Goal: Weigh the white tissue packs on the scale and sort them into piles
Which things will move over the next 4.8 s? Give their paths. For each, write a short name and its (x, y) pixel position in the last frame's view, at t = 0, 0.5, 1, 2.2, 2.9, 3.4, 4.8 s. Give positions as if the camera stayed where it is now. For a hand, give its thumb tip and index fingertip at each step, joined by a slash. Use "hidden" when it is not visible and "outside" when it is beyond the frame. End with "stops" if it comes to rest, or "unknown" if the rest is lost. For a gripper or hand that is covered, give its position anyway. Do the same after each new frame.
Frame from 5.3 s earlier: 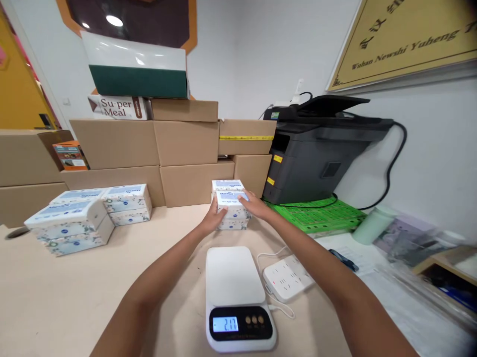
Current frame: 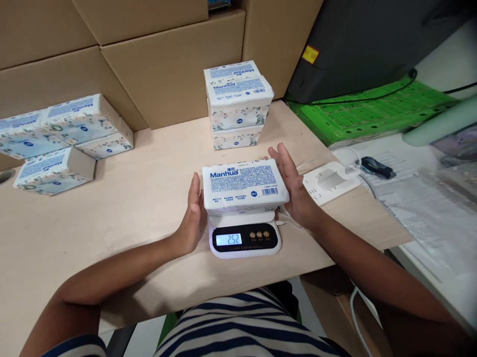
white Manhua tissue pack: (244, 186) (244, 186) (244, 186) (240, 170) (228, 150) (230, 152) (234, 149)
right hand: (301, 177)/(278, 143) (287, 167)/(276, 142) (287, 163)/(275, 144) (249, 194)/(278, 125) (243, 158)/(234, 143) (245, 138)/(245, 135) (252, 159)/(246, 137)

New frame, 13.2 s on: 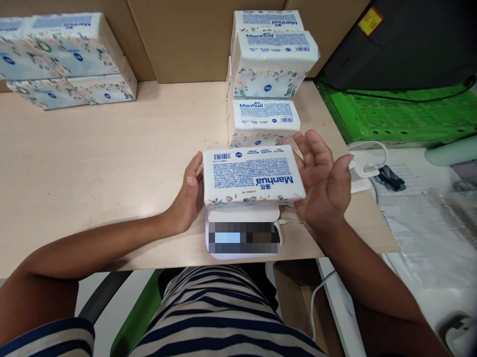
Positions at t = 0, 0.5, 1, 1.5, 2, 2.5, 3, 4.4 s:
white Manhua tissue pack: (253, 177) (253, 177) (253, 177) (253, 177) (253, 177) (253, 177) (253, 177) (249, 105)
right hand: (351, 147)/(306, 134) (353, 149)/(309, 131) (358, 147)/(315, 119) (370, 146)/(315, 120) (371, 146)/(316, 120) (367, 143)/(307, 122) (372, 141)/(300, 126) (327, 48)/(292, 64)

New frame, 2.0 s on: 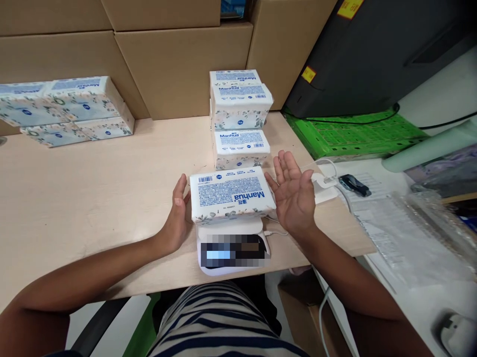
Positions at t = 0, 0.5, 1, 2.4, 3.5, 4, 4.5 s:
white Manhua tissue pack: (232, 195) (232, 195) (232, 195) (232, 135) (253, 131) stops
white Manhua tissue pack: (85, 98) (85, 98) (85, 98) (85, 98) (85, 98) (100, 125) (95, 126)
left hand: (176, 196)/(186, 170) (178, 196)/(192, 169) (180, 195)/(194, 171) (222, 109)/(217, 104) (89, 204)/(91, 189) (80, 202)/(90, 193) (77, 203)/(83, 192)
right hand: (317, 167)/(280, 147) (313, 165)/(274, 149) (316, 163)/(268, 153) (274, 103)/(258, 107) (108, 142)/(103, 122) (87, 122)/(90, 113) (90, 138)/(87, 110)

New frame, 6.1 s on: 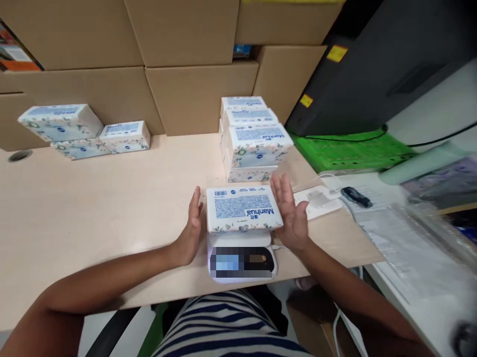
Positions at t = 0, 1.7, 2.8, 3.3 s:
white Manhua tissue pack: (242, 209) (313, 147) (293, 148) hidden
right hand: (303, 196)/(278, 168) (375, 160)/(358, 132) (297, 152)/(307, 134) unknown

